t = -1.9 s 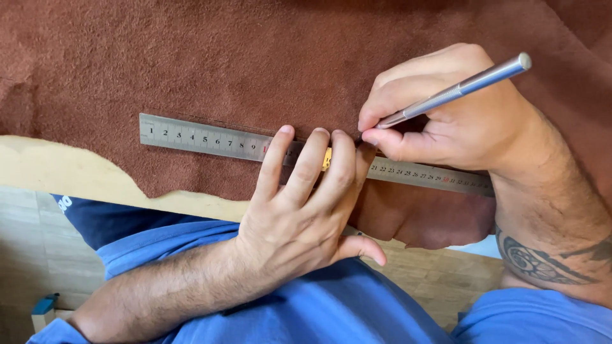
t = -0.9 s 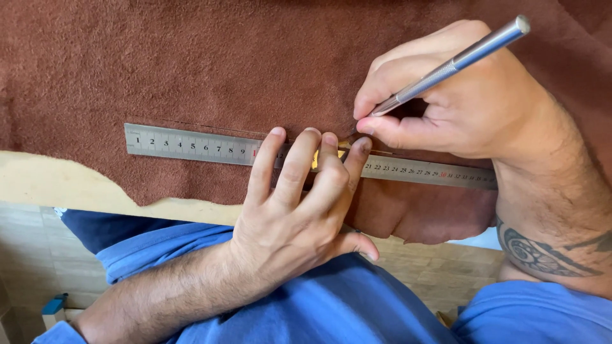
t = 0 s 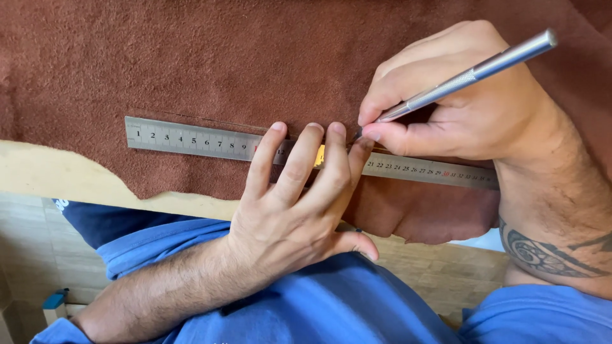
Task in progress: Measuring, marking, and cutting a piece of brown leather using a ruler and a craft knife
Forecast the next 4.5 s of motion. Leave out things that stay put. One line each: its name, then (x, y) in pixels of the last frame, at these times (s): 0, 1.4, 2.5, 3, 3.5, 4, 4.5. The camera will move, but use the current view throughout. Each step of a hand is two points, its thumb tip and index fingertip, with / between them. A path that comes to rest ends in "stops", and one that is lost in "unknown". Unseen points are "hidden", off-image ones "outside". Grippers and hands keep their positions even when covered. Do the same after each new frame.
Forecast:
silver craft knife: (457, 83) (463, 67) (450, 78) (446, 92) (465, 74) (444, 91) (461, 84)
right hand: (356, 127)/(369, 129) (361, 110)/(371, 117) (354, 111)/(366, 116) (349, 126)/(360, 127) (356, 116)/(370, 120) (349, 128)/(359, 124) (354, 122)/(367, 127)

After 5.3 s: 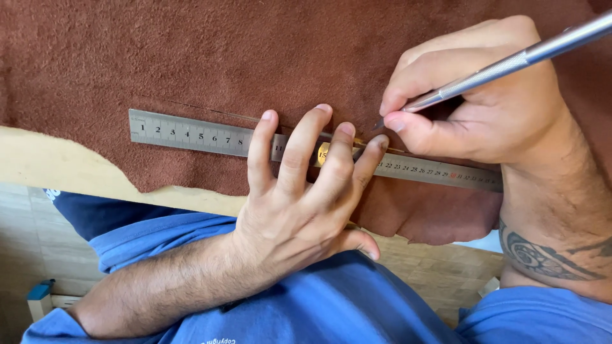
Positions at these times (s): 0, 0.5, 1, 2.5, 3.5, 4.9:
steel ruler: (321, 154) (324, 156) (324, 156) (585, 29) (571, 84) (571, 84)
silver craft knife: (497, 70) (488, 87) (490, 78) (600, 221) (387, 257) (438, 274)
brown leather hide: (289, 72) (289, 72) (289, 72) (289, 72) (289, 72) (402, 97)
left hand: (389, 264)/(382, 139) (395, 262)/(379, 138) (394, 263)/(380, 139) (310, 178)/(273, 186) (357, 140)/(319, 154) (361, 156)/(315, 153)
right hand: (377, 111)/(388, 117) (371, 113)/(383, 119) (375, 108)/(383, 113) (570, 194)/outside (353, 241)/(362, 213) (417, 253)/(404, 215)

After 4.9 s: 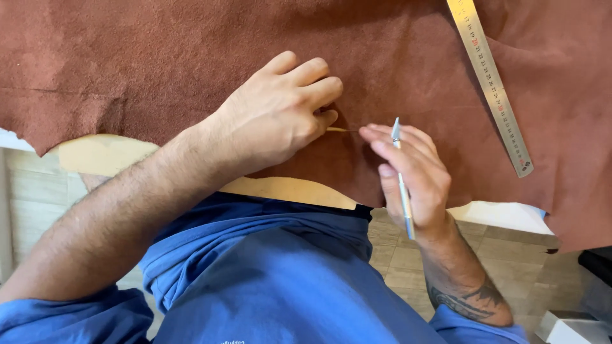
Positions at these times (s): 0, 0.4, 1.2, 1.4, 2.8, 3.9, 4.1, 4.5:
steel ruler: (483, 67) (483, 67) (483, 67) (483, 67) (483, 67) (425, 131) (526, 150) (518, 129)
silver craft knife: (403, 180) (387, 179) (370, 154) (368, 154) (484, 169) (428, 295) (465, 311) (471, 281)
brown leather hide: (359, 76) (348, 76) (348, 76) (348, 76) (348, 76) (348, 76) (342, 74) (345, 54)
left hand: (339, 114)/(310, 121) (326, 144)/(340, 102) (324, 116)/(323, 108) (324, 114)/(322, 108) (322, 127)/(322, 108) (323, 188)/(321, 131) (302, 225)/(320, 160) (344, 200)/(380, 158)
right hand: (384, 165)/(372, 145) (362, 147)/(361, 138) (341, 123)/(342, 127) (338, 121)/(339, 125) (483, 129)/(486, 113) (403, 258)/(428, 253) (448, 271)/(477, 267) (456, 245)/(481, 241)

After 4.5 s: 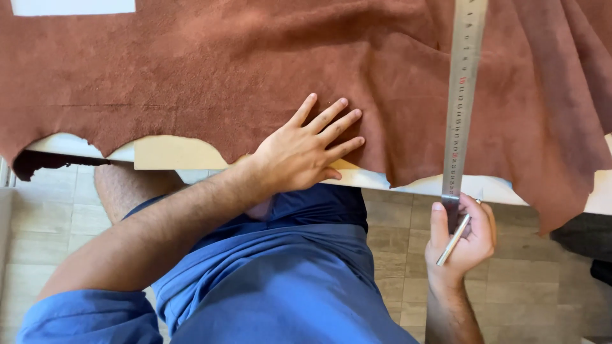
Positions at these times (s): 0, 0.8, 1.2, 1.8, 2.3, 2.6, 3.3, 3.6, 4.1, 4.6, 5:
steel ruler: (460, 103) (448, 76) (433, 69) (324, 165) (326, 172) (330, 167) (322, 176) stops
silver craft knife: (459, 232) (450, 226) (452, 212) (357, 296) (345, 317) (348, 298) (338, 303) (334, 304) (334, 302) (338, 301) (341, 300)
brown leather hide: (325, 72) (293, 72) (307, 72) (324, 82) (325, 93) stops
left hand: (340, 181)/(363, 140) (247, 141)/(246, 70) (234, 131)/(239, 70) (272, 123)/(279, 106) (310, 104)/(311, 94) (315, 96)/(318, 90) (316, 106)/(326, 100) (323, 97)/(330, 94) (326, 97)/(330, 96) (319, 104)/(331, 96) (314, 111)/(328, 96)
right hand: (439, 204)/(458, 196) (428, 198)/(447, 189) (426, 189)/(445, 178) (334, 273)/(347, 253) (323, 293)/(335, 273) (333, 282)/(339, 265) (320, 292)/(328, 276) (317, 291)/(322, 277) (316, 291)/(322, 276) (319, 289)/(325, 276) (320, 289)/(328, 275)

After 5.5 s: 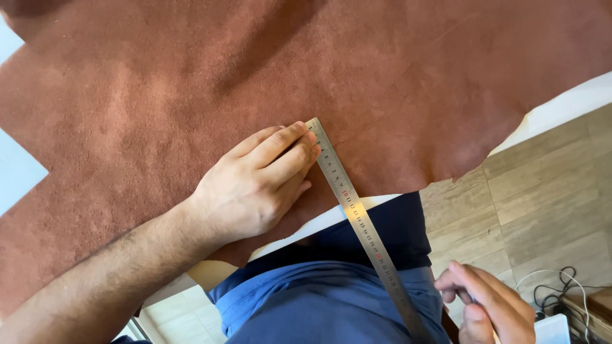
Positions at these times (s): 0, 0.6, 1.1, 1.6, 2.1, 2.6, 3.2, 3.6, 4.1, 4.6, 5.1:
silver craft knife: (490, 327) (376, 157) (362, 161) (359, 160) (365, 147) (372, 160) (384, 184) (370, 158) (365, 156) (365, 149) (380, 177)
left hand: (311, 177)/(317, 145) (308, 181)/(315, 152) (305, 178)/(313, 149) (305, 178)/(310, 149) (303, 174)/(308, 144) (300, 173)/(309, 149) (301, 173)/(308, 143) (297, 174)/(307, 149) (300, 173)/(306, 153) (298, 172)/(308, 146) (296, 170)/(307, 142)
right hand: (476, 306)/(453, 262) (339, 134)/(335, 128) (327, 129)/(323, 130) (325, 129)/(321, 131) (316, 118)/(317, 127) (328, 132)/(326, 138) (343, 148)/(339, 151) (332, 125)/(328, 129) (329, 123)/(325, 129) (320, 119)/(321, 127) (337, 146)/(336, 150)

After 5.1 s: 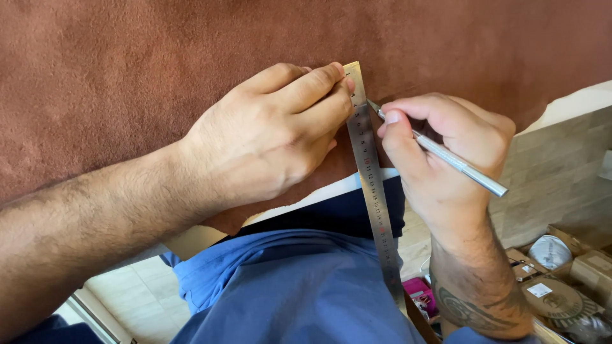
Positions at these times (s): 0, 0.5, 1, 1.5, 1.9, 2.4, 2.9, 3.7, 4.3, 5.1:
steel ruler: (373, 186) (373, 185) (370, 183) outside outside outside outside stops
silver craft knife: (440, 151) (474, 195) (416, 297) (571, 146) (466, 22) (469, 15) (533, 54) outside (446, 45) (448, 39)
brown leather hide: (320, 46) (320, 46) (320, 46) (320, 46) (324, 5) (333, 17) (313, 15) outside outside (263, 7)
left hand: (338, 127)/(353, 95) (339, 128)/(348, 100) (354, 135)/(362, 114) (340, 128)/(340, 78) (346, 100)/(344, 83) (350, 84)/(330, 94) (353, 60)/(336, 81) (330, 63)/(312, 115) (327, 54)/(312, 107) (321, 56)/(308, 112)
right hand: (394, 106)/(388, 110) (450, 149)/(433, 137) (383, 277)/(394, 256) (531, 115)/(574, 92) (433, 5)/outside outside (529, 36)/(435, 15) (395, 26)/(393, 30) (356, 39)/(372, 61) (350, 27)/(364, 50)

